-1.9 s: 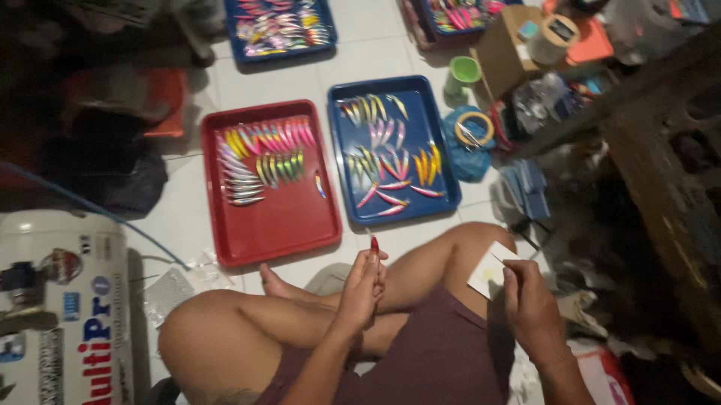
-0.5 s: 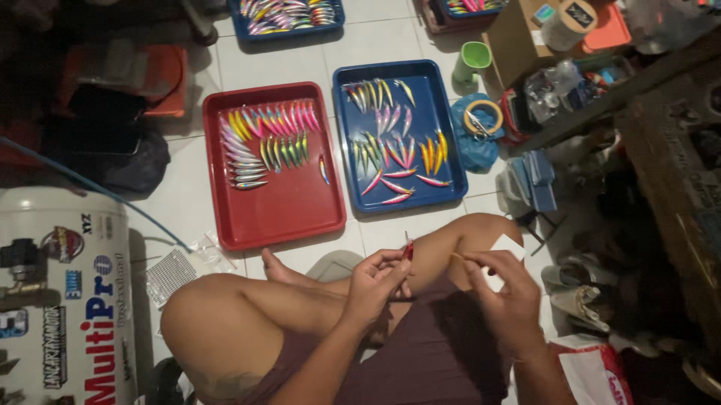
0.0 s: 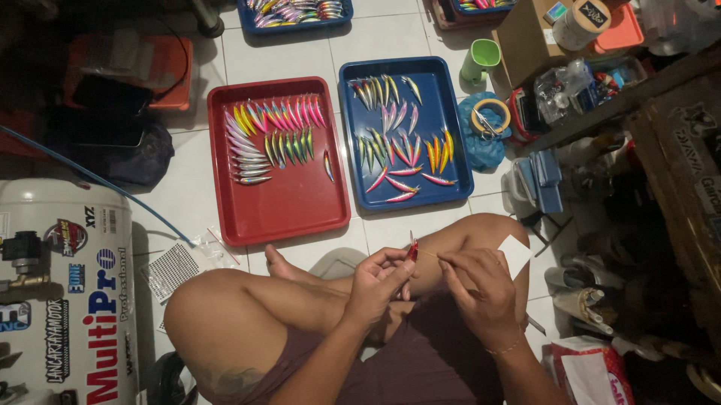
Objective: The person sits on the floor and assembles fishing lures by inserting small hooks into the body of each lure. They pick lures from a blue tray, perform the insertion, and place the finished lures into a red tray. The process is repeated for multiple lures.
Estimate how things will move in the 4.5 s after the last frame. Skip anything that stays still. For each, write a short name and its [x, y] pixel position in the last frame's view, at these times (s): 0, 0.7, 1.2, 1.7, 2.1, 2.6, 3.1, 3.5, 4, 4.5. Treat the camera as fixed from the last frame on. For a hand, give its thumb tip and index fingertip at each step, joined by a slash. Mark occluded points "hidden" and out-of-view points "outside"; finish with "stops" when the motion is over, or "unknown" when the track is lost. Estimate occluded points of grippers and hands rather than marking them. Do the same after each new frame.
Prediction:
thin wooden toothpick: [436, 256] [432, 251] [432, 254] [434, 255] [504, 257] [511, 272] [513, 262] [462, 252] [434, 246] [434, 244]
left hand: [412, 265]/[410, 259] [412, 265]/[409, 261] [413, 267]/[411, 261] [412, 265]/[409, 262] [409, 262]/[405, 249] [399, 252]/[400, 248] [405, 255]/[406, 250] stops
right hand: [443, 264]/[440, 259] [440, 259]/[437, 255] [442, 261]/[438, 259] [441, 263]/[440, 259] [511, 265]/[511, 260] [519, 280]/[521, 275] [528, 272]/[523, 269] [467, 257]/[464, 253] [445, 255]/[442, 250] [446, 252]/[443, 249]

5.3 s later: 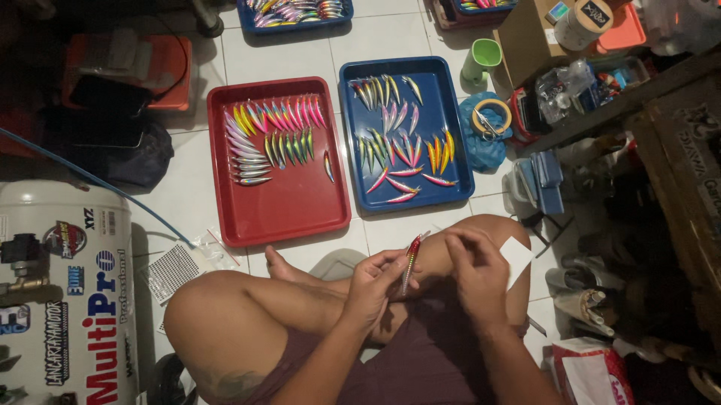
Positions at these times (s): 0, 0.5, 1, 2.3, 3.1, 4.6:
red-headed fishing lure: [410, 262] [338, 199] [322, 183] [325, 176] stops
red-headed fishing lure: [360, 94] [360, 94] [360, 94] [366, 113] [415, 261] [404, 270]
thin wooden toothpick: [442, 231] [396, 166] hidden hidden hidden hidden
left hand: [405, 259]/[412, 253] [339, 197]/[334, 195] [326, 182]/[317, 182] [353, 149]/[346, 141] [412, 267]/[414, 259] [415, 273]/[405, 260]
right hand: [449, 236]/[450, 229] [402, 167]/[402, 165] [395, 117]/[399, 111] [384, 127]/[390, 147] [527, 288]/[528, 282] [449, 272]/[448, 266]

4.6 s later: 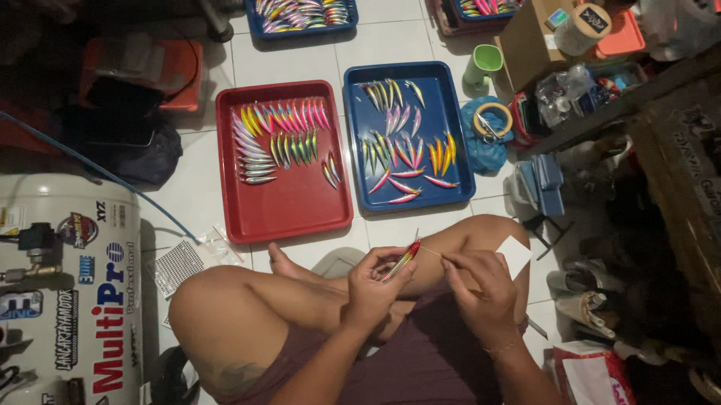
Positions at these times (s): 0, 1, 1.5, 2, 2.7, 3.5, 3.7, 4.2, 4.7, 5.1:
thin wooden toothpick: hidden hidden hidden hidden hidden [512, 269] [514, 263] [435, 247] stops
left hand: [414, 265]/[404, 253] [412, 264]/[402, 252] [413, 265]/[403, 252] [411, 263]/[402, 252] [400, 250]/[401, 248] [407, 255]/[407, 248] [406, 253]/[408, 254] [408, 256]/[412, 256] stops
right hand: [446, 263]/[445, 257] [440, 257]/[438, 257] [437, 258]/[437, 258] [440, 259]/[438, 261] [509, 258]/[508, 255] [524, 280]/[521, 275] [526, 274]/[526, 270] [447, 258]/[448, 253] [442, 253]/[441, 251] [441, 253]/[441, 251]

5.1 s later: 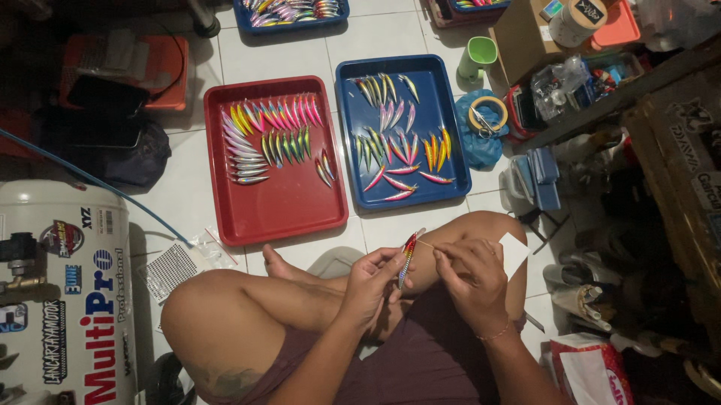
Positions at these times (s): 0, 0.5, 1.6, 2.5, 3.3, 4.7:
red-headed fishing lure: [406, 259] [406, 259] [406, 259] [405, 258] [407, 259] [314, 184]
thin wooden toothpick: [427, 244] [426, 241] [426, 246] [425, 246] [427, 244] [434, 142]
left hand: [404, 258]/[406, 256] [405, 258]/[406, 256] [405, 257]/[406, 254] [404, 256]/[406, 253] [405, 256]/[407, 253] [319, 183]/[313, 182]
right hand: [438, 252]/[438, 249] [436, 251]/[435, 248] [434, 254]/[436, 254] [432, 257]/[435, 254] [436, 254]/[435, 250] [439, 147]/[438, 142]

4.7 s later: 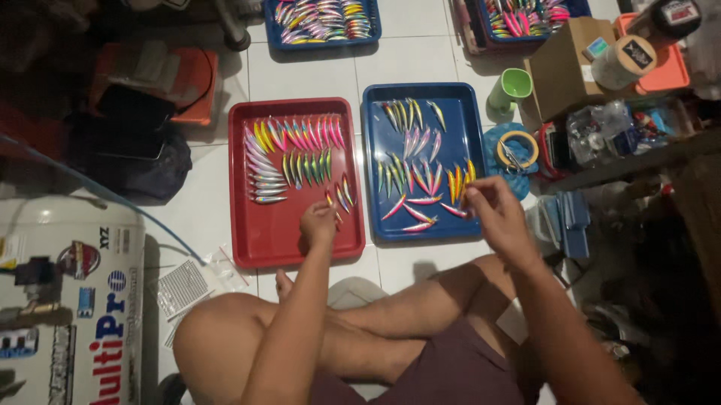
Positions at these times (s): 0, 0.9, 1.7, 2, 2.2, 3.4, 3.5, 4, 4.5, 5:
red-headed fishing lure: [391, 116] [386, 110] [399, 173] [399, 267] [414, 294] [460, 319] [460, 318] [449, 318] stops
thin wooden toothpick: [464, 185] hidden hidden hidden [539, 302] [539, 327] [537, 327] [481, 316] [475, 317] [474, 316]
left hand: [337, 205]/[331, 204] [341, 200]/[333, 201] [386, 182]/[396, 180] [395, 262]/[412, 265] [400, 278]/[418, 299] [454, 322]/[447, 308] [455, 322]/[446, 307] [450, 320]/[442, 305] stops
right hand: [469, 190]/[469, 185] [392, 123]/[398, 125] [418, 191]/[426, 214] [483, 295]/[489, 271] [549, 318]/[547, 305] [554, 342]/[553, 337] [554, 342]/[548, 336] [496, 328]/[493, 323] [486, 326]/[483, 321] [482, 326]/[483, 320]

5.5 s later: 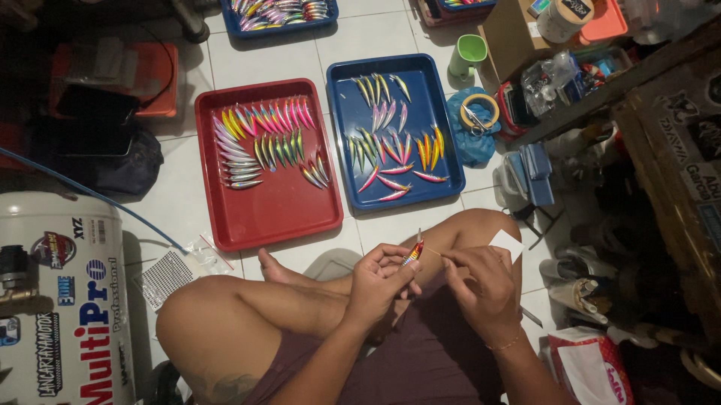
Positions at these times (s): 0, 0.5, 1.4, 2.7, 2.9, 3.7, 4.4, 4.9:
red-headed fishing lure: [412, 255] [413, 255] [409, 255] [421, 264] stops
thin wooden toothpick: [435, 252] [435, 252] [503, 265] [497, 257] [499, 256] [505, 265] [451, 260] [445, 253]
left hand: [418, 265]/[410, 256] [418, 266]/[410, 255] [405, 249]/[406, 252] [417, 262]/[421, 263] stops
right hand: [445, 262]/[443, 256] [444, 260]/[445, 256] [514, 276]/[515, 271] [510, 265]/[509, 261] [512, 264]/[511, 262] [517, 274]/[518, 273] [463, 269]/[463, 263] [459, 263]/[455, 259]

